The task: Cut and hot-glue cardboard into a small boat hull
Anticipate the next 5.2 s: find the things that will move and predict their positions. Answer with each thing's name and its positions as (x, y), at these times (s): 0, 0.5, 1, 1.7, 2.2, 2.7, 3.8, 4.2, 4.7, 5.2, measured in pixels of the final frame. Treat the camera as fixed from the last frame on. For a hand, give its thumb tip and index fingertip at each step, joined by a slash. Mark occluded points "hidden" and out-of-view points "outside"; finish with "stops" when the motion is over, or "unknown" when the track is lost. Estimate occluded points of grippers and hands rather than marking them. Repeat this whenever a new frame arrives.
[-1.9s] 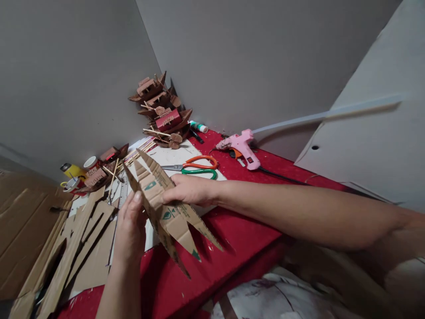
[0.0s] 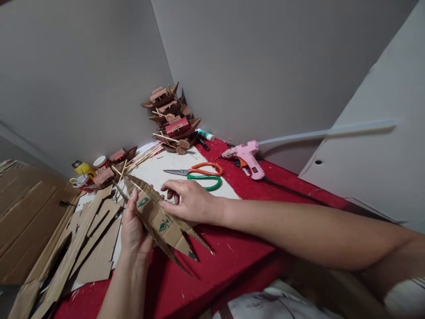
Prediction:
cardboard boat hull: (157, 220) (174, 236) (182, 234) (189, 232) (187, 232) (186, 230) (170, 225) (169, 230) (168, 232) (159, 227)
pink hot glue gun: (246, 155) (246, 155) (246, 155) (246, 155) (246, 155) (246, 155) (243, 152) (250, 151) (213, 163) (193, 167)
left hand: (140, 188)/(149, 183) (152, 189)/(173, 189) (162, 195)/(162, 196) (165, 197)/(165, 199) (165, 195)/(166, 198) (173, 198)/(168, 190) (164, 199)/(162, 191) (165, 198)/(160, 195) (164, 198)/(161, 196) (156, 195)/(154, 195)
right hand: (162, 204)/(160, 194) (163, 193)/(158, 192) (166, 193)/(170, 194) (168, 192)/(173, 190) (166, 192)/(169, 191) (166, 190)/(170, 190) (245, 163)/(246, 157) (231, 169)/(229, 169) (195, 177)/(191, 165) (179, 170)/(184, 181)

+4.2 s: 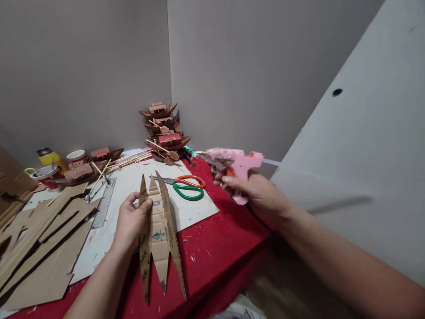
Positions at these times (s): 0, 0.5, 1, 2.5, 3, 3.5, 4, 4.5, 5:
cardboard boat hull: (157, 230) (156, 233) (148, 226) (178, 213) (160, 214) (136, 211) (164, 202) (171, 217) (181, 223)
pink hot glue gun: (238, 165) (207, 171) (192, 170) (198, 162) (194, 163) (202, 171) (221, 174) (192, 195) (187, 180)
left hand: (155, 199)/(148, 196) (154, 199)/(148, 198) (147, 194)/(142, 196) (86, 221)/(86, 213) (152, 194)/(143, 199) (120, 196)/(124, 201) (129, 194)/(124, 196) (135, 196)/(127, 189) (149, 201)/(145, 191)
right hand: (222, 177)/(217, 179) (191, 180)/(184, 171) (180, 169)/(179, 184) (186, 157)/(189, 174) (185, 160)/(186, 173) (200, 172)/(174, 173) (215, 184)/(181, 170) (186, 205)/(162, 200) (179, 184)/(162, 175)

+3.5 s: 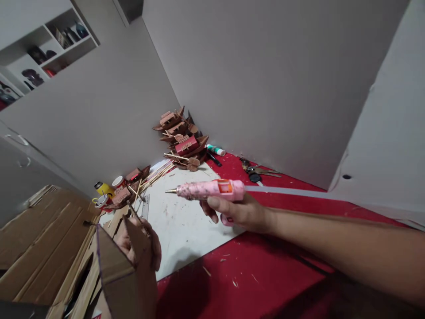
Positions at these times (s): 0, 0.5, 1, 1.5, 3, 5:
cardboard boat hull: (126, 275) (164, 249) (176, 261) (194, 260) (197, 262) (193, 265)
pink hot glue gun: (214, 191) (228, 200) (204, 224) (201, 202) (198, 208) (199, 212)
left hand: (138, 233)/(148, 230) (150, 224)/(148, 225) (157, 224)/(151, 216) (172, 225)/(169, 212) stops
right hand: (205, 199)/(184, 198) (219, 218)/(181, 203) (193, 243)/(175, 232) (188, 214)/(173, 201) (189, 218)/(177, 207) (188, 222)/(178, 215)

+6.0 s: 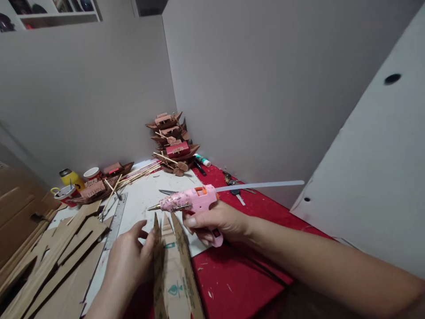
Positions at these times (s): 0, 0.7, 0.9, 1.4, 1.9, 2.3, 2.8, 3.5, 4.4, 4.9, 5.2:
cardboard boat hull: (173, 276) (200, 291) (200, 291) (200, 291) (200, 291) (200, 291) (200, 291) (200, 291) (200, 291) (177, 276) (172, 267)
pink hot glue gun: (196, 202) (194, 193) (198, 188) (201, 185) (200, 185) (200, 186) (201, 184) (200, 186) (205, 181) (197, 190) (198, 190)
right hand: (186, 226)/(192, 230) (193, 184)/(176, 196) (199, 180)/(181, 198) (202, 177)/(186, 197) (204, 176)/(187, 204) (201, 178)/(187, 206) (202, 176)/(189, 202) (198, 176)/(188, 203) (202, 174)/(193, 194) (186, 193)/(187, 205) (184, 195)/(187, 204)

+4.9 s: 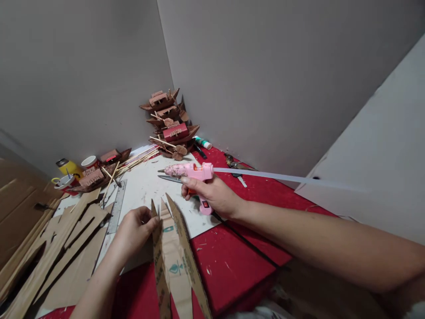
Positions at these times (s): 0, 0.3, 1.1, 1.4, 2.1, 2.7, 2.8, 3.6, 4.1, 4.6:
cardboard boat hull: (174, 259) (170, 251) (181, 258) (185, 260) (191, 257) (188, 258) (188, 258) (195, 251) (192, 248) (191, 250)
pink hot glue gun: (193, 175) (195, 174) (187, 182) (186, 184) (185, 183) (182, 184) (182, 185) (187, 181) stops
left hand: (162, 219)/(154, 225) (156, 210)/(151, 215) (170, 213)/(174, 204) (173, 214)/(178, 204) (177, 213)/(182, 204) (174, 210)/(181, 207) (174, 211)/(180, 208) (173, 205)/(179, 208) (178, 212)/(169, 212) (176, 212)/(177, 210)
right hand: (181, 178)/(184, 190) (180, 180)/(184, 189) (174, 203)/(162, 178) (177, 205)/(167, 195) (176, 200)/(175, 198) (174, 200)/(170, 197) (174, 199)/(169, 195) (176, 196)/(174, 196) (176, 192)/(172, 185) (177, 195)/(172, 189)

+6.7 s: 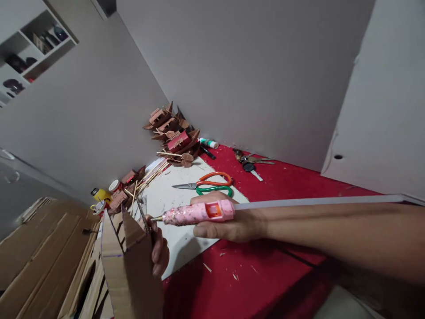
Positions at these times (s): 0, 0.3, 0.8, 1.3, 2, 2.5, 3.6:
cardboard boat hull: (129, 266) (159, 253) (176, 254) (176, 260) (180, 266) (177, 269) (173, 273)
pink hot glue gun: (201, 213) (204, 192) (197, 210) (198, 205) (199, 200) (200, 196) (200, 197)
left hand: (137, 221)/(153, 230) (148, 221)/(147, 221) (157, 222)/(157, 225) (164, 219)/(161, 218) (160, 227)/(166, 226) (163, 224)/(169, 225) (161, 224)/(168, 229)
right hand: (193, 235)/(165, 225) (189, 213)/(166, 199) (184, 227)/(165, 213) unknown

